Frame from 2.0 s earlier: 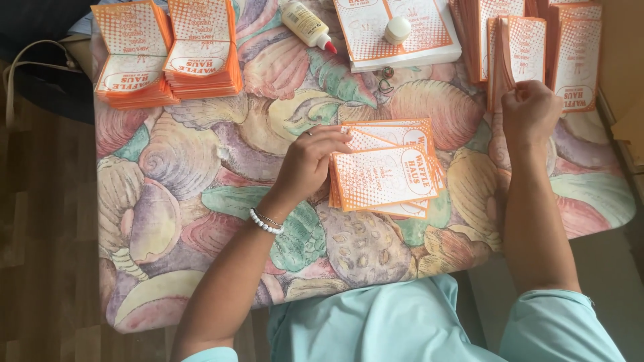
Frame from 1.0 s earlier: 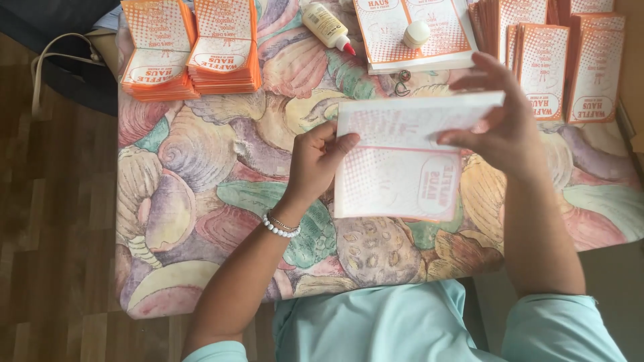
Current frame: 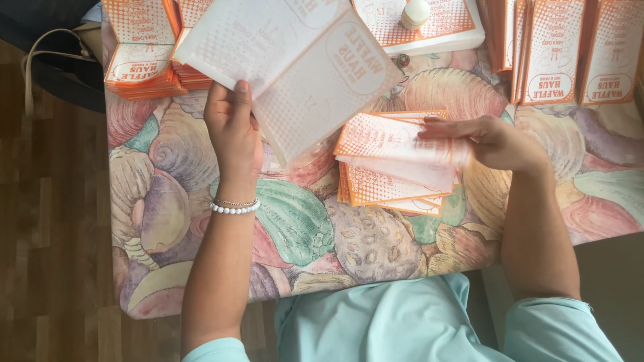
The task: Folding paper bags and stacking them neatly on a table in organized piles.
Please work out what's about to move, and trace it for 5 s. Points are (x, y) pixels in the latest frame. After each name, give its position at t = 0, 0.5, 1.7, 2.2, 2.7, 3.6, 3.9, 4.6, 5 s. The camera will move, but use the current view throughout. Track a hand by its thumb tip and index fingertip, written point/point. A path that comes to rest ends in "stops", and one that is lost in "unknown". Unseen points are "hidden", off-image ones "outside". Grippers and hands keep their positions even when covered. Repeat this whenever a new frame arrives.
folded Waffle Haus paper bag: hidden (450, 158) (419, 181) (524, 197) outside hidden hidden hidden hidden
folded Waffle Haus paper bag: (292, 65) (367, 145) (309, 63) (410, 155) (406, 178) (414, 180) (414, 180) hidden hidden
folded Waffle Haus paper bag: hidden hidden hidden hidden hidden (553, 45) (550, 43) (413, 163) (409, 136)
left hand: (242, 81)/(244, 73) (318, 113)/(313, 119) (278, 85)/(273, 84) (363, 128)/(350, 136) (358, 149)/(371, 155) (398, 178)/(399, 155) (377, 156)/(377, 144) (365, 147)/(371, 139) (358, 139)/(357, 126)
right hand: (462, 133)/(426, 137) (463, 130)/(450, 125) (473, 176)/(464, 161) (573, 194)/(553, 184) outside (518, 91)/(533, 105) (535, 86)/(546, 74) (454, 190)/(458, 116) (444, 131)/(459, 111)

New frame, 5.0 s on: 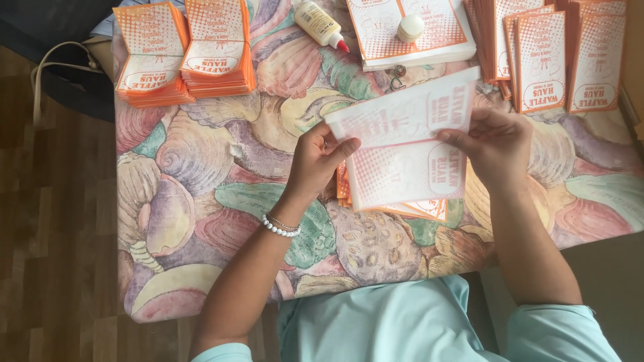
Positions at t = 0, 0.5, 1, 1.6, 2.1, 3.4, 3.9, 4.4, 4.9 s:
folded Waffle Haus paper bag: hidden (415, 158) (422, 206) hidden hidden hidden hidden hidden hidden
folded Waffle Haus paper bag: hidden hidden hidden (402, 179) (439, 234) stops
folded Waffle Haus paper bag: (406, 139) (314, 90) (397, 145) (316, 86) (422, 179) hidden hidden hidden hidden
folded Waffle Haus paper bag: hidden hidden hidden hidden hidden hidden hidden (417, 173) (435, 203)
folded Waffle Haus paper bag: hidden hidden hidden hidden (544, 55) (467, 137) (434, 141) (318, 69) (408, 140)
left hand: (358, 141)/(356, 130) (283, 98)/(281, 89) (342, 124)/(343, 133) (268, 95)/(269, 79) (362, 149)/(377, 144) (394, 118)/(395, 114) (372, 141)/(375, 140) (273, 97)/(275, 83) (352, 131)/(357, 134)
right hand: (439, 134)/(452, 116) (459, 151)/(448, 146) (431, 139)/(452, 92) (441, 164)/(420, 162) (519, 142)/(525, 76) (505, 138)/(562, 36) (469, 135)/(474, 108) (461, 174)/(429, 154) (432, 125)/(454, 124)

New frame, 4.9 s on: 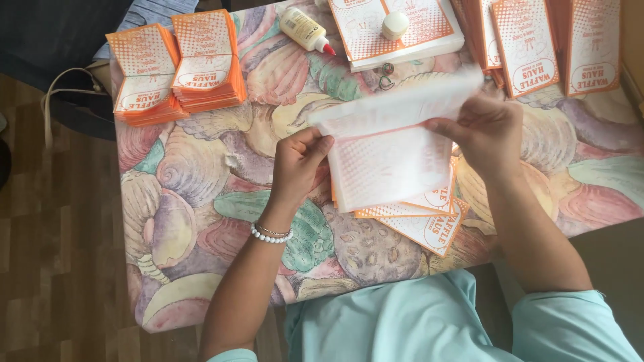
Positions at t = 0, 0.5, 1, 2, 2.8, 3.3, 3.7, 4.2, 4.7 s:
stack of orange and white paper bags: (402, 206) (402, 206) (402, 206) (406, 160) (425, 159) (407, 159) (409, 167) (403, 163) (374, 119)
folded Waffle Haus paper bag: hidden (406, 168) (400, 152) (400, 152) (400, 152) hidden hidden hidden hidden
folded Waffle Haus paper bag: (394, 139) (307, 97) (403, 188) (400, 209) (403, 204) (403, 205) (398, 221) (387, 210) hidden
left hand: (336, 134)/(342, 137) (262, 115)/(263, 108) (348, 156)/(366, 159) (371, 191)/(344, 147) (378, 170)/(361, 140) (379, 178)/(339, 126) (379, 195)/(354, 141) (365, 186)/(354, 164) (343, 144)/(329, 133)
right hand: (419, 121)/(440, 118) (436, 156)/(432, 142) (478, 175)/(440, 154) (424, 217)/(462, 151) (436, 212)/(475, 147) (406, 147)/(409, 127) (417, 142)/(409, 113) (422, 137)/(415, 128) (384, 131)/(374, 121)

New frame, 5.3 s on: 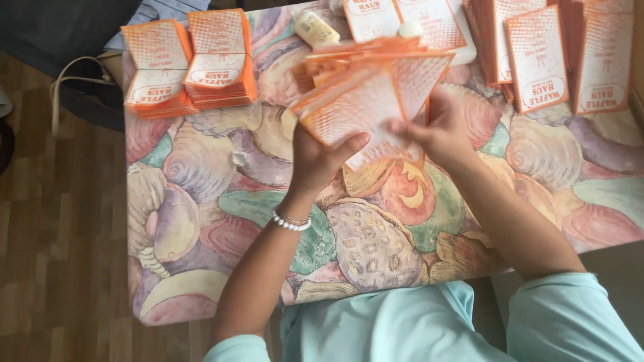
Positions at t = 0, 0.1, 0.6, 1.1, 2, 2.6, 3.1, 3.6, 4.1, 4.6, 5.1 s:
stack of orange and white paper bags: (370, 99) (381, 119) (388, 113) (392, 135) (391, 130) (396, 131) (382, 142) (379, 135) (378, 133) (390, 125) (403, 140)
left hand: (370, 137)/(346, 96) (371, 151)/(348, 104) (381, 147)/(352, 75) (391, 172)/(349, 97) (389, 176)/(338, 98) (389, 188)/(338, 116) (379, 178)/(345, 133) (380, 173)/(355, 138) (380, 165)/(341, 109) (377, 161)/(356, 117) (392, 161)/(368, 129)
right hand: (380, 126)/(394, 100) (369, 139)/(380, 117) (399, 145)/(422, 70) (396, 175)/(421, 82) (460, 153)/(432, 77) (441, 89)/(432, 69) (372, 119)/(363, 112) (370, 146)/(354, 133) (368, 137)/(354, 126) (480, 113)/(432, 43) (416, 169)/(417, 110)

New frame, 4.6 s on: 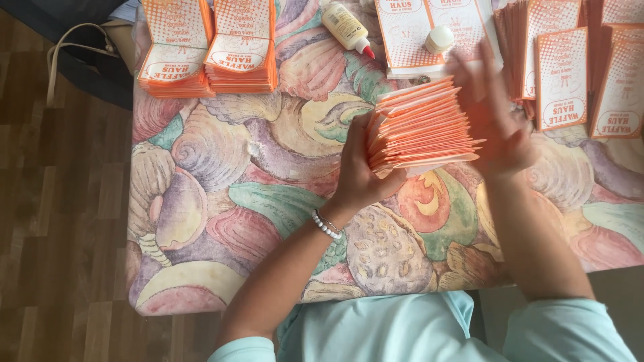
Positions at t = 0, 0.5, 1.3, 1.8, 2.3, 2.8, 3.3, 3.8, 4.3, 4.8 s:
stack of orange and white paper bags: (421, 128) (426, 143) (426, 141) (424, 139) (423, 139) (418, 143) (427, 142) (418, 144) (427, 146) (427, 151)
left hand: (403, 163)/(386, 116) (416, 164)/(397, 129) (405, 150)/(391, 142) (399, 139)/(402, 108) (393, 136)/(409, 119) (401, 128)/(401, 116) (389, 127)/(402, 125) (442, 168)/(401, 88) (407, 133)/(408, 118) (404, 127)/(411, 119)
right hand: (528, 125)/(479, 46) (433, 174)/(440, 114) (430, 149)/(426, 128) (429, 159)/(443, 113) (438, 144)/(436, 98) (438, 134)/(441, 119) (462, 133)/(453, 94) (444, 135)/(457, 118) (454, 143)/(483, 88) (462, 135)/(443, 123)

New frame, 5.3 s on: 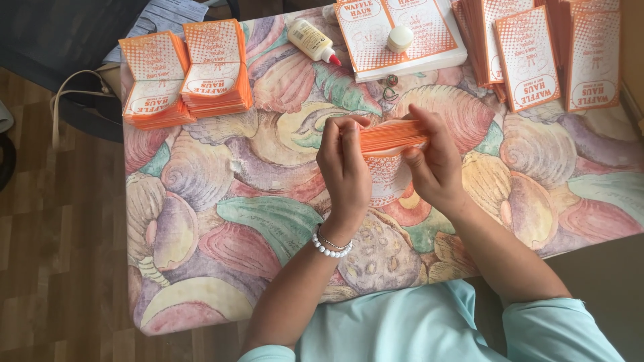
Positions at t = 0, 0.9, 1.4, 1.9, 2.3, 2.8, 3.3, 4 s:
stack of orange and white paper bags: (389, 153) (376, 126) (383, 135) (384, 135) (382, 135) (386, 133) (374, 138) (402, 150)
left hand: (348, 124)/(364, 125) (361, 122)/(338, 93) (367, 157)/(356, 126) (370, 158)/(356, 134) (371, 156)/(355, 145) (367, 158)/(353, 155) (357, 148)/(352, 148) (354, 185)/(379, 108)
right hand: (409, 148)/(413, 104) (381, 147)/(394, 108) (388, 160)/(396, 125) (397, 172)/(406, 106) (403, 168)/(398, 122) (399, 143)/(400, 136) (402, 136)/(398, 128) (391, 128)/(387, 126)

